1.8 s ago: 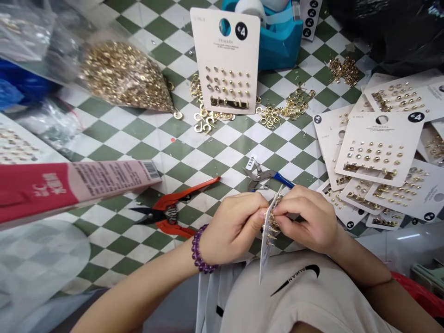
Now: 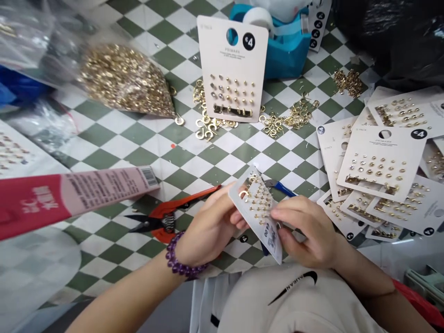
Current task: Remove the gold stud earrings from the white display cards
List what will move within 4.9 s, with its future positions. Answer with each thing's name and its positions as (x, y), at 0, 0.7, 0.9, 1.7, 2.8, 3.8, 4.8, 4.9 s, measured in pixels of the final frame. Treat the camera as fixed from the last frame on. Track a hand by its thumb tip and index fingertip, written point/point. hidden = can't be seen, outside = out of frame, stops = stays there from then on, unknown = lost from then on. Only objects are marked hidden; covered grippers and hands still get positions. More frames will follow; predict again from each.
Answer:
white display card with gold earrings: (258, 211) (301, 209) (335, 180) (294, 173) (287, 183) stops
left hand: (250, 185)/(230, 216) (258, 142)/(259, 136) (271, 137)/(276, 133) (254, 160)/(257, 155) (255, 175)/(258, 176) (256, 176)/(262, 181) (257, 177)/(258, 184) (257, 177)/(258, 184)
right hand: (285, 231)/(272, 218) (342, 204)/(325, 204) (342, 203)/(347, 191) (310, 189)/(310, 181) (304, 195)/(295, 179) (304, 199)/(294, 184) (310, 197)/(294, 182) (309, 197)/(294, 182)

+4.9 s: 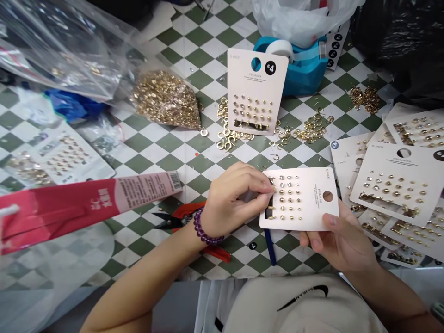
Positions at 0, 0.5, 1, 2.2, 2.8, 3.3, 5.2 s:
white display card with gold earrings: (300, 199) (308, 193) (322, 190) (306, 195) (305, 195) (311, 192) (223, 208)
left hand: (270, 188)/(271, 195) (262, 190)/(279, 187) (260, 173)/(266, 165) (277, 191)/(277, 190) (277, 190)/(276, 190) (272, 188)/(272, 190) (214, 218)/(251, 179)
right hand: (320, 212)/(305, 196) (328, 215)/(318, 199) (332, 209)/(333, 190) (322, 212)/(320, 197) (322, 212)/(316, 196) (324, 210)/(314, 195) (359, 162)/(351, 142)

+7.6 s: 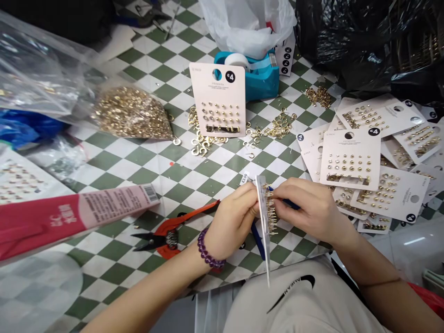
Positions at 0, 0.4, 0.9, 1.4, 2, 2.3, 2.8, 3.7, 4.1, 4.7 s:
white display card with gold earrings: (265, 224) (285, 218) (269, 226) (269, 221) (268, 224) (271, 228) (272, 226) (259, 205) (251, 190) (307, 170)
left hand: (262, 201)/(268, 214) (268, 204)/(270, 212) (265, 196)/(268, 198) (266, 196)/(265, 197) (266, 203)/(256, 212) (263, 206)/(256, 220) (266, 206)/(258, 222) (246, 188)/(245, 203) (229, 180)/(231, 192) (263, 200)/(264, 198)
right hand: (278, 200)/(271, 203) (277, 199)/(275, 203) (275, 199)/(275, 202) (276, 197)/(275, 200) (274, 203)/(271, 205) (272, 207)/(269, 207) (271, 209)/(269, 209) (283, 205)/(271, 187) (277, 204)/(260, 192) (331, 165)/(315, 153)

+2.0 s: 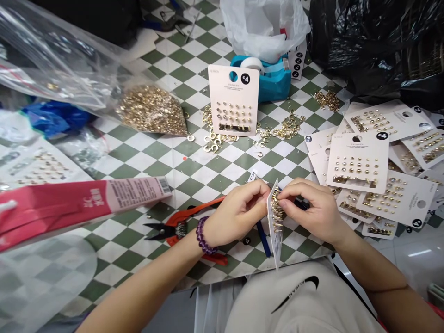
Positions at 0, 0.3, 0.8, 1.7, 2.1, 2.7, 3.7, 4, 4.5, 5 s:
white display card with gold earrings: (275, 220) (278, 224) (280, 222) (268, 200) (261, 186) (315, 170) (313, 171) (309, 171) (304, 174) (298, 179)
left hand: (274, 199)/(263, 208) (271, 203)/(263, 216) (274, 202)/(265, 218) (257, 184)/(254, 198) (242, 174)/(242, 186) (270, 198)/(271, 195) (265, 193)/(279, 190) (257, 184)/(264, 187) (264, 192)/(265, 188) (264, 189)/(263, 186)
right hand: (281, 201)/(279, 202) (279, 204)/(277, 204) (279, 206)/(276, 206) (291, 203)/(280, 184) (284, 202)/(270, 188) (340, 165)/(324, 154) (335, 168)/(328, 158) (333, 168)/(325, 157) (324, 172)/(318, 157) (319, 178)/(308, 168)

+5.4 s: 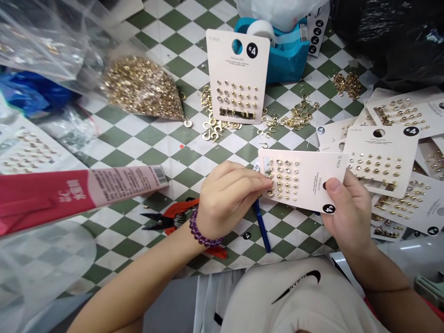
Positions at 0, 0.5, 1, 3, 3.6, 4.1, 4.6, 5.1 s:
white display card with gold earrings: (303, 180) (300, 199) (253, 202) (272, 211) (286, 223) (297, 218) (270, 188) (293, 177)
left hand: (265, 185)/(270, 188) (267, 188)/(272, 191) (239, 202)/(267, 184) unknown
right hand: (326, 182)/(313, 172) (307, 242)/(311, 209) (361, 136)/(351, 130) (291, 197)/(289, 201) (288, 200)/(285, 200) (293, 199)/(292, 202) (292, 200)/(290, 205) (292, 199)/(289, 200)

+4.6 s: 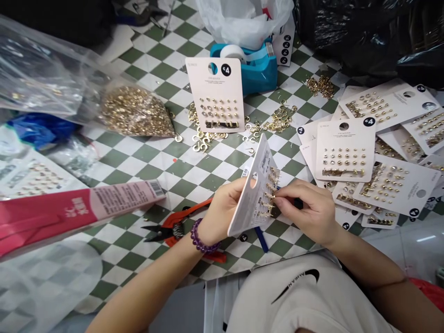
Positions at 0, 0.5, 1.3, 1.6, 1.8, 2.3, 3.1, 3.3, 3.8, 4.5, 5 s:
white display card with gold earrings: (255, 188) (276, 175) (269, 175) (265, 174) (267, 186) (262, 199) (265, 194) (269, 211) (270, 228) stops
right hand: (277, 197)/(275, 201) (277, 196)/(274, 197) (275, 197)/(273, 200) (276, 197)/(273, 200) (275, 205)/(274, 207) (275, 211)/(274, 210) (277, 209)/(273, 207) (283, 214)/(282, 212) (279, 218)/(277, 217) (283, 226)/(275, 222) (279, 225)/(273, 223)

